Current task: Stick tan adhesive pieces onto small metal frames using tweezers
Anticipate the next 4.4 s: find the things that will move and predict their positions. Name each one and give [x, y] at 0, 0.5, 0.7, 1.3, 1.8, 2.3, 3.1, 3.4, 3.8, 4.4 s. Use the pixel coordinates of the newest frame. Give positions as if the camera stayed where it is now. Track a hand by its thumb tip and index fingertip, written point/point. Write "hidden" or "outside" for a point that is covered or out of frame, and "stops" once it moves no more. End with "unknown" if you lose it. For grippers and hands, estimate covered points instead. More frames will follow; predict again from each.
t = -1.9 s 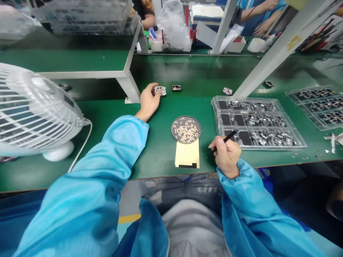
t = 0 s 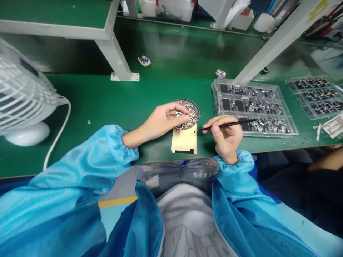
black tweezers: [226, 125] [221, 133] [218, 133] [214, 134] [216, 132] [232, 123] [245, 78] [227, 113] [213, 121] [213, 120]
black watch frame: [181, 120] [184, 128] [184, 128] [184, 129] [184, 127] [186, 120] [182, 124] [183, 120] [190, 117] [191, 119]
small circuit board: hidden hidden hidden hidden hidden hidden hidden [203, 115] [191, 123] [192, 122]
left hand: [193, 118]/[188, 114] [187, 127]/[192, 124] [188, 126]/[192, 122] [188, 127]/[192, 122] [190, 122]/[193, 120] [190, 118]/[190, 113] [192, 115]/[186, 119] [186, 110]/[189, 112] [186, 128]/[195, 108] [191, 130]/[196, 111]
right hand: [213, 127]/[215, 126] [202, 132]/[203, 130] [200, 133]/[201, 130] [199, 133]/[198, 130] [198, 135]/[199, 131] [227, 125]/[218, 128] [240, 84]/[242, 80] [207, 114]/[209, 112] [195, 125]/[196, 127] [195, 124]/[197, 126]

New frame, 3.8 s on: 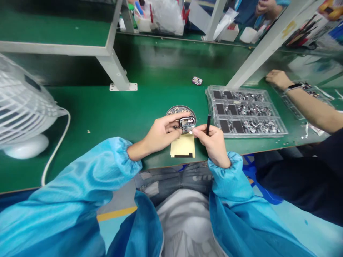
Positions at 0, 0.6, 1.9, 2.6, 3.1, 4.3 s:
black watch frame: [187, 124] [189, 124] [192, 124] [193, 126] [193, 129] [190, 131]
left hand: [184, 133]/[191, 114] [189, 134]/[192, 117] [189, 131]/[191, 117] [190, 133]/[192, 120] [193, 134]/[195, 126] [190, 133]/[191, 127]

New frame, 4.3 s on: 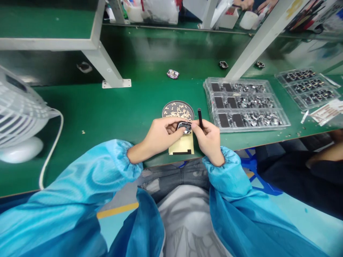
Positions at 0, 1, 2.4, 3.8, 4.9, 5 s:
black tweezers: [200, 120] [189, 129] [206, 135] [221, 125] [210, 125] [210, 124]
black watch frame: [184, 128] [174, 127] [124, 74] stops
pink watch frame: [173, 74] [173, 74] [169, 95] [176, 126] stops
left hand: [187, 129]/[189, 124] [177, 127]/[184, 123] [173, 103]/[166, 87] [182, 123]/[182, 118] stops
right hand: [191, 124]/[189, 124] [184, 131]/[185, 131] [194, 142]/[194, 141] [203, 123]/[204, 122] [192, 128]/[193, 125] [192, 128]/[192, 125]

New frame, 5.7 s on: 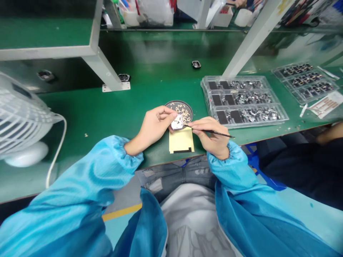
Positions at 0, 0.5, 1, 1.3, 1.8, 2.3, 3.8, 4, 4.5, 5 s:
black tweezers: [211, 131] [271, 70] [243, 72] [204, 107] [206, 109] [196, 119] [198, 112] [198, 113] [196, 117] [201, 115]
pink watch frame: [177, 122] [177, 115] [174, 117] [177, 133] [177, 123] [180, 120] [183, 119] [183, 119] [183, 120] [183, 122]
small circuit board: hidden hidden hidden [193, 114] [187, 114] [180, 122] [184, 120] [184, 120] stops
left hand: [181, 114]/[176, 116] [181, 120]/[173, 107] [180, 112]/[174, 112] [187, 120]/[183, 126] [178, 111]/[181, 118] [179, 116]/[183, 112] [187, 125]/[186, 112] [187, 126]/[186, 112] [187, 126]/[186, 115] [187, 125]/[185, 119]
right hand: [193, 130]/[192, 128] [255, 76]/[245, 82] [239, 79]/[242, 79] [191, 113]/[193, 112] [190, 115]/[192, 120] [184, 123]/[183, 124] [187, 123]/[189, 115] [187, 124]/[189, 115] [181, 126]/[187, 122] [182, 127]/[187, 122]

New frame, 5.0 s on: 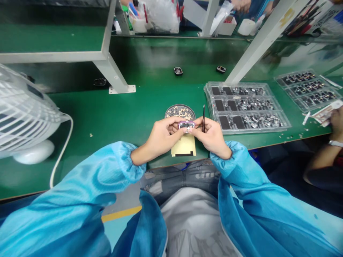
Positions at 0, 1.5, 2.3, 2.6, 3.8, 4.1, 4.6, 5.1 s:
black tweezers: [204, 119] [195, 126] [225, 129] [211, 127] [218, 135] [214, 125] [214, 130] [212, 130]
pink watch frame: [186, 126] [179, 126] [148, 69] [136, 78] stops
black watch frame: [178, 71] [178, 71] [178, 71] [178, 71] [177, 116] [178, 124] [179, 127] [179, 128]
left hand: [190, 129]/[188, 123] [181, 128]/[187, 123] [157, 76]/[146, 61] [171, 78]/[168, 62] [178, 108]/[177, 109] [183, 120]/[182, 116] [184, 126]/[181, 121] [184, 126]/[181, 121]
right hand: [185, 131]/[190, 126] [186, 129]/[185, 126] [220, 127]/[207, 135] [205, 127]/[202, 127] [206, 140]/[206, 138] [205, 125]/[208, 124] [196, 129]/[197, 128] [194, 130]/[195, 128]

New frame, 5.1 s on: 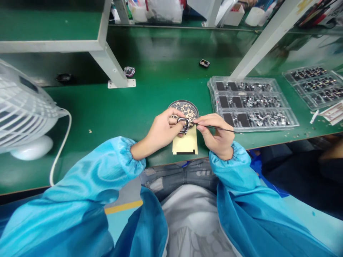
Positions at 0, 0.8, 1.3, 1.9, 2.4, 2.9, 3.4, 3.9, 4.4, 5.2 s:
black tweezers: [217, 128] [215, 128] [217, 126] [216, 123] [213, 124] [281, 72] [255, 85] [227, 100] [208, 123] [209, 120]
black watch frame: [183, 126] [182, 125] [184, 124] [185, 124] [186, 123] [183, 117] [184, 122] [181, 122] [187, 121] [190, 122]
small circuit board: hidden hidden hidden hidden hidden hidden [244, 84] [208, 106] [189, 127] [189, 124]
left hand: [186, 124]/[184, 118] [186, 123]/[184, 119] [188, 120]/[185, 116] [188, 121]/[187, 116] [187, 120]/[187, 115] [186, 124]/[180, 107] [189, 119]/[186, 115] [184, 112]/[185, 113] [184, 119]/[191, 112] [190, 129]/[193, 113]
right hand: [198, 128]/[198, 126] [195, 128]/[195, 125] [197, 127]/[198, 124] [197, 127]/[198, 123] [200, 127]/[202, 126] [268, 76]/[255, 84] [241, 87]/[249, 83] [209, 107]/[213, 106] [192, 129]/[195, 130] [195, 123]/[196, 130]

